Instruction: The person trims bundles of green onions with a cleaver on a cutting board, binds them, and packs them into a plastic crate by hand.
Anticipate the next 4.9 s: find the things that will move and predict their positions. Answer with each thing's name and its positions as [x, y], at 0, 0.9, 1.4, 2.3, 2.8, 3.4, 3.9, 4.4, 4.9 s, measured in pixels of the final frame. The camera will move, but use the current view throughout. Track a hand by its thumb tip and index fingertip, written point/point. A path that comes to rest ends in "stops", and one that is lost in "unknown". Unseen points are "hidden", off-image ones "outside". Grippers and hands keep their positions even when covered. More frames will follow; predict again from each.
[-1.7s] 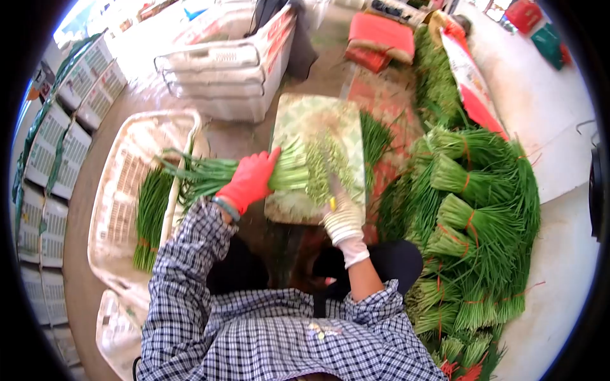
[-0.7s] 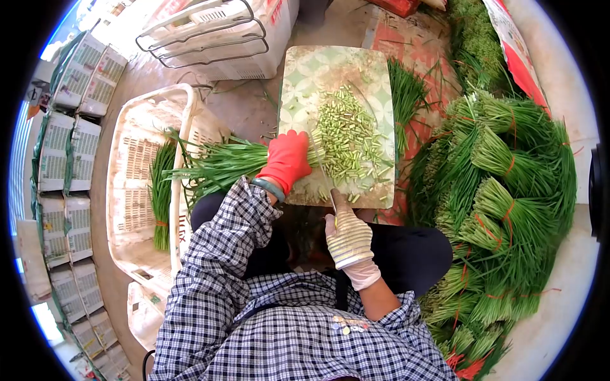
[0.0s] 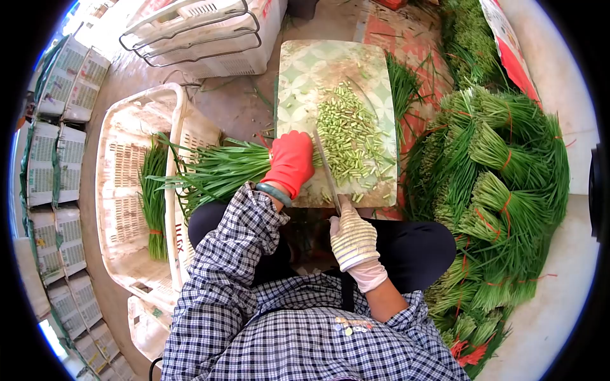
cleaver with red and yellow handle: [328, 175] [315, 136] [329, 144] [329, 154] stops
tied bundle of green onions: [250, 164] [251, 162] [234, 162] [406, 130] [396, 124] [440, 41] [412, 122] [410, 109] [410, 109]
left hand: [306, 165]/[300, 148] [305, 152]/[303, 146] [298, 182]/[300, 156] [320, 183]/[312, 136] [376, 168]/[384, 152] [298, 160]/[270, 140] [295, 160]/[275, 137] [290, 155]/[272, 138] [283, 150]/[270, 137]
right hand: [334, 220]/[342, 198] [321, 164]/[324, 165] [332, 160]/[340, 154] [470, 158]/[424, 147] [453, 145]/[408, 125] [488, 51]/[453, 44] [406, 132]/[414, 140] [422, 107]/[428, 97] [500, 207]/[516, 187]

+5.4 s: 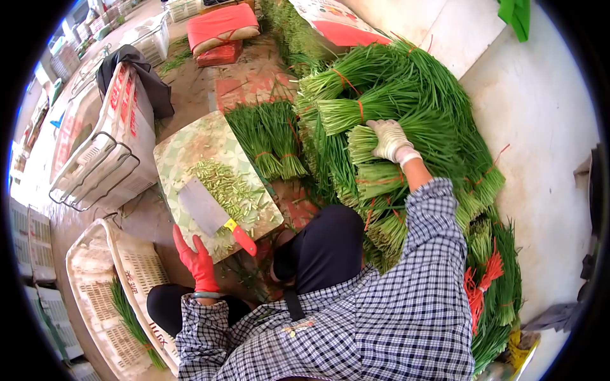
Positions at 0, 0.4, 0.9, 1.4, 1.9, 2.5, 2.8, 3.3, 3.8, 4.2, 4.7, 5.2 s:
tied bundle of green onions: [396, 143] [332, 123] [124, 258] [115, 251] [179, 223] [193, 230] [184, 241] [191, 236] [194, 253] [195, 246] [137, 244] [197, 238]
left hand: [192, 237]/[174, 226] [268, 238]/[295, 224] [103, 281]/[134, 224] [123, 273]/[146, 239] [190, 265]/[170, 243] [155, 262]/[157, 247] [151, 269]/[152, 251] [167, 263]/[163, 248] [193, 264]/[178, 252] [191, 262]/[178, 249] [119, 265]/[118, 243] [132, 273]/[79, 218]
right hand: [376, 152]/[370, 122] [346, 161]/[343, 86] [257, 318]/[178, 304] [249, 288]/[219, 261] [198, 222]/[191, 208] [214, 162]/[209, 162] [208, 192]/[216, 174] [257, 164]/[260, 149] [123, 213]/[108, 196] [98, 221]/[102, 213] [215, 291]/[205, 216] [228, 273]/[206, 260]

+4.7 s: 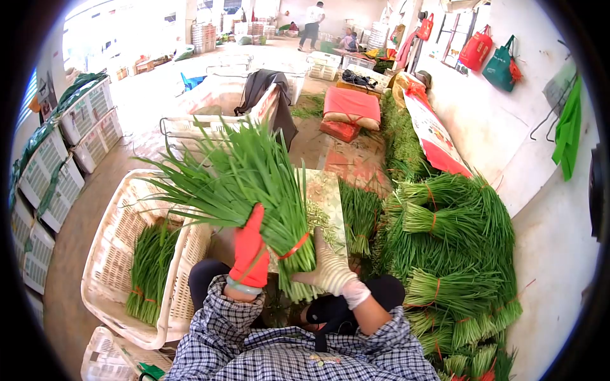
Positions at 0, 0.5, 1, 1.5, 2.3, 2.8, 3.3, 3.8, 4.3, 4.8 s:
tied bundle of green onions: [270, 210] [303, 239] [303, 223] [296, 248] [297, 256] [296, 259] [290, 255] [292, 255] [292, 262] [345, 233]
left hand: [258, 207]/[262, 196] [315, 210]/[299, 157] [260, 233]/[288, 224] [292, 257]/[293, 244] [274, 255]/[283, 249] [279, 258]/[289, 251] [282, 258]/[289, 252] [283, 257]/[289, 250] [271, 248]/[283, 239] [295, 266]/[295, 244]
right hand: [298, 278]/[324, 227] [318, 271]/[294, 259] [321, 278]/[307, 255] [315, 232]/[335, 209] [365, 209]/[390, 193] [308, 217]/[307, 212] [303, 215]/[296, 208] [300, 221]/[302, 217] [354, 252]/[365, 205] [349, 271]/[373, 222]

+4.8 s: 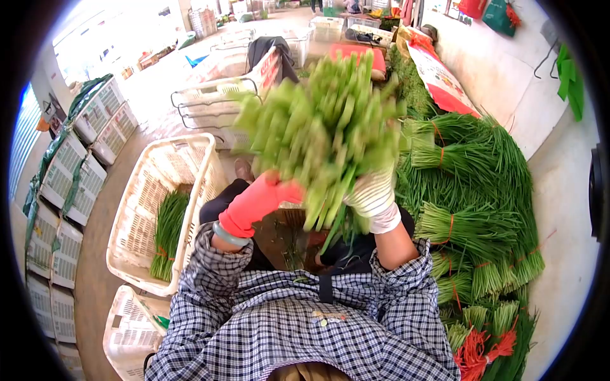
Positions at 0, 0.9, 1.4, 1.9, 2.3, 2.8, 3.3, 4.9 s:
cleaver with red and yellow handle: hidden [306, 173] [311, 174] [314, 178] [307, 180] [305, 174] [298, 163] [305, 167]
tied bundle of green onions: [324, 138] [241, 163] [255, 175] [256, 183] [252, 180] [250, 179] [247, 180] [249, 205]
left hand: [285, 182]/[284, 159] [264, 167]/[263, 130] [283, 185]/[280, 149] [290, 189]/[286, 162] [291, 187]/[286, 171] [291, 184]/[287, 169] [290, 183]/[286, 169] [258, 247]/[266, 225]
right hand: [323, 166]/[345, 120] [311, 191]/[326, 172] [318, 192]/[319, 179] [320, 199]/[321, 187] [317, 205]/[317, 200] [311, 192]/[318, 197] [304, 180]/[307, 186] [276, 188]/[260, 203]

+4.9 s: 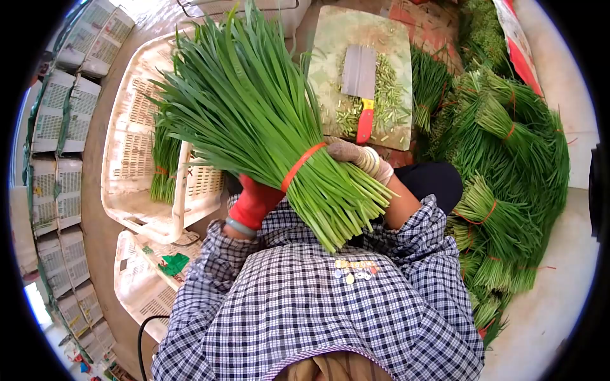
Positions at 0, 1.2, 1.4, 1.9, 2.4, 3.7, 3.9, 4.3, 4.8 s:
tied bundle of green onions: [276, 138] [241, 82] [248, 87] [243, 86] [185, 77] [312, 62] [245, 59] [201, 83] [249, 56]
single green onion leaf: hidden [326, 126] [332, 135] [353, 162] [269, 199] hidden hidden hidden hidden
left hand: [281, 182]/[296, 158] [201, 91]/[232, 68] [209, 91]/[240, 70] [199, 91]/[230, 68] [153, 93]/[180, 65] [310, 102]/[297, 58] [245, 102]/[225, 59] [197, 96]/[223, 65] [159, 122]/[183, 93]
right hand: [333, 143]/[297, 149] [321, 114]/[322, 111] [328, 125]/[330, 127] [393, 208]/[400, 201] [367, 149]/[358, 94] [362, 111]/[350, 90] [306, 94]/[295, 83] [303, 71]/[289, 10] [264, 98]/[253, 49]

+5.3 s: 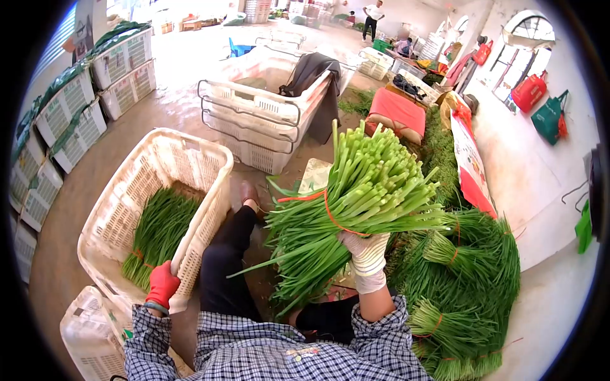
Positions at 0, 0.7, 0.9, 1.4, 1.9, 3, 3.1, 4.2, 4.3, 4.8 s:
tied bundle of green onions: [348, 205] [254, 130] [212, 135] [173, 139] [115, 216] [146, 228] [148, 228] [145, 232] [147, 236] [145, 232]
white plastic crate: [157, 219] [182, 245] stops
tied bundle of green onions: [148, 229] [143, 234] [146, 238] [153, 244] [160, 257] [157, 234] stops
left hand: [176, 275]/[172, 269] [133, 241]/[127, 241] [132, 247]/[125, 250] [145, 252]/[142, 256] [149, 253]/[140, 254] [148, 240]/[141, 222] [149, 238]/[141, 223] [141, 254]/[130, 242] unknown
right hand: [331, 233]/[352, 204] [292, 84]/[298, 66] [233, 107]/[247, 79] [177, 115]/[182, 106] [119, 224]/[98, 217] [184, 238]/[178, 224] [186, 239]/[180, 226] [173, 197]/[176, 198] [174, 202]/[177, 200] [171, 208]/[171, 203]

